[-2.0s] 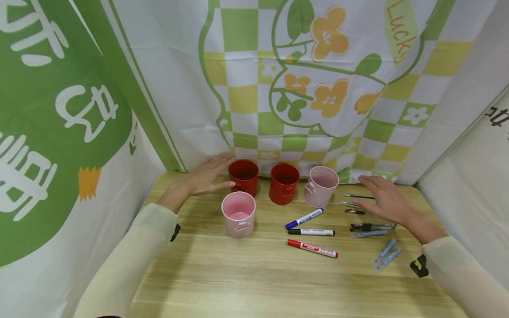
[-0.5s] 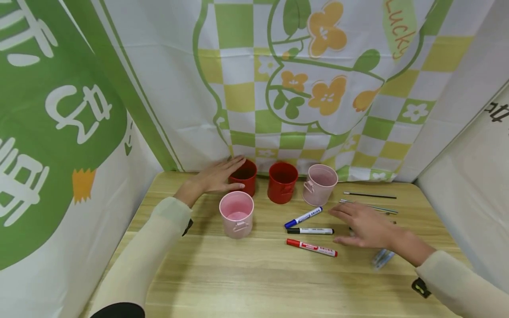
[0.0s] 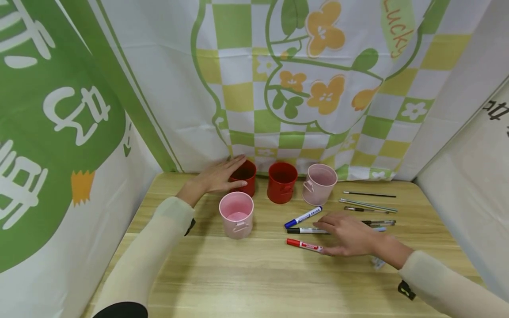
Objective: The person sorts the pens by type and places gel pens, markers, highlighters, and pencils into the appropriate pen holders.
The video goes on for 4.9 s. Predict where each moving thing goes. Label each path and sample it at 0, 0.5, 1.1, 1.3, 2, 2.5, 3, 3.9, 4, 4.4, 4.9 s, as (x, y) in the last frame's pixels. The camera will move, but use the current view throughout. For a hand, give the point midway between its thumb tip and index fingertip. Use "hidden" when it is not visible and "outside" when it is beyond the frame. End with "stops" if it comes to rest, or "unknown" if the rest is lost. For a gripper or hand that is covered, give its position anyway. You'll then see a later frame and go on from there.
marker with red cap: (309, 247) (309, 247) (309, 247) (309, 247) (306, 245) (306, 246) (302, 238) (299, 210) (297, 207) (290, 190) (281, 170)
right hand: (308, 236) (298, 241) (295, 245) (293, 246) (292, 245) (292, 246) (292, 240) (290, 208) (289, 204) (282, 188) (273, 169)

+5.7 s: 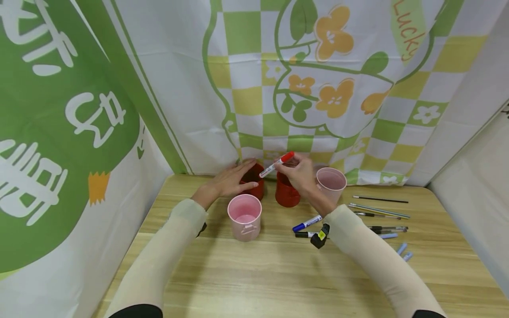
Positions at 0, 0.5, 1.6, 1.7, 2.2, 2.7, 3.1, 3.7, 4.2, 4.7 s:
marker with red cap: (277, 164) (270, 168) (256, 179) stops
right hand: (269, 164) (263, 166) (263, 170) (264, 170) (269, 173) (273, 179) (278, 186) (282, 201) (289, 210) (297, 217)

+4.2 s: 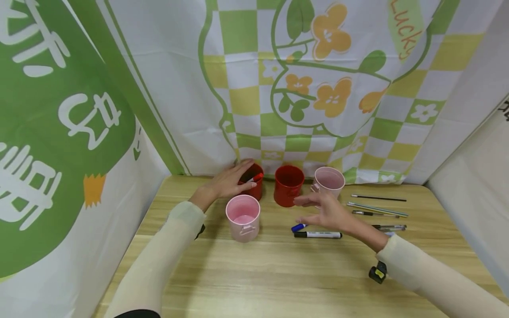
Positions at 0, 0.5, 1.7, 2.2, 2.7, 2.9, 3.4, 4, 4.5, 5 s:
right hand: (288, 211) (295, 218) (304, 227) (304, 231) (302, 234) (302, 234) (301, 234) (301, 234) (302, 233) (304, 227)

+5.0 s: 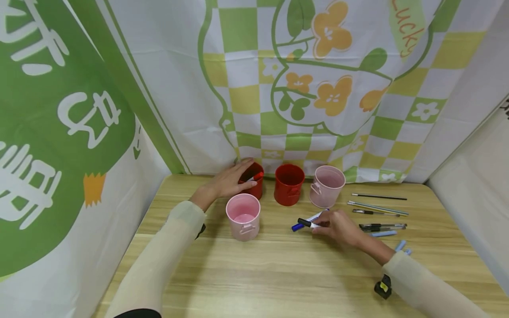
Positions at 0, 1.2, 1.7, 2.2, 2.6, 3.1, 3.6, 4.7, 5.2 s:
marker with black cap: (316, 226) (311, 211) (307, 200) (302, 187) (296, 179) (290, 170) (282, 166) (267, 169) (253, 179)
right hand: (304, 226) (301, 211) (300, 201) (295, 189) (287, 180) (281, 170) (272, 166) (262, 168) (261, 166)

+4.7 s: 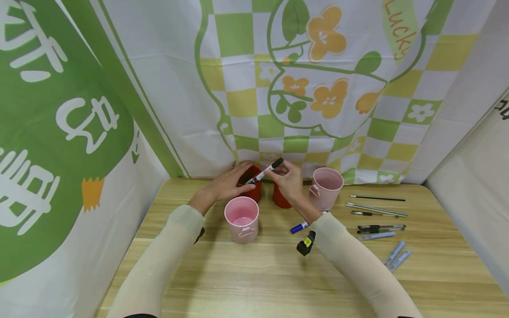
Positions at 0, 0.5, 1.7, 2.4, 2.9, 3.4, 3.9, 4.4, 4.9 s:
marker with black cap: (266, 171) (251, 182) stops
right hand: (260, 170) (259, 168) (273, 174) (282, 187) (289, 197) (292, 207) (296, 218) (298, 224) (297, 224)

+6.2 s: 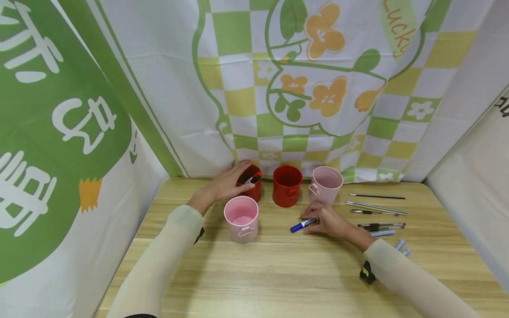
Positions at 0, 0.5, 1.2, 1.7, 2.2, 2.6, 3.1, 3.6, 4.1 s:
marker with blue cap: (307, 223) (307, 222) (306, 221) (305, 216) (304, 213) (300, 208) (296, 200) (292, 189) (292, 178)
right hand: (294, 224) (294, 224) (294, 223) (293, 218) (291, 212) (289, 207) (286, 199) (283, 189) (284, 175)

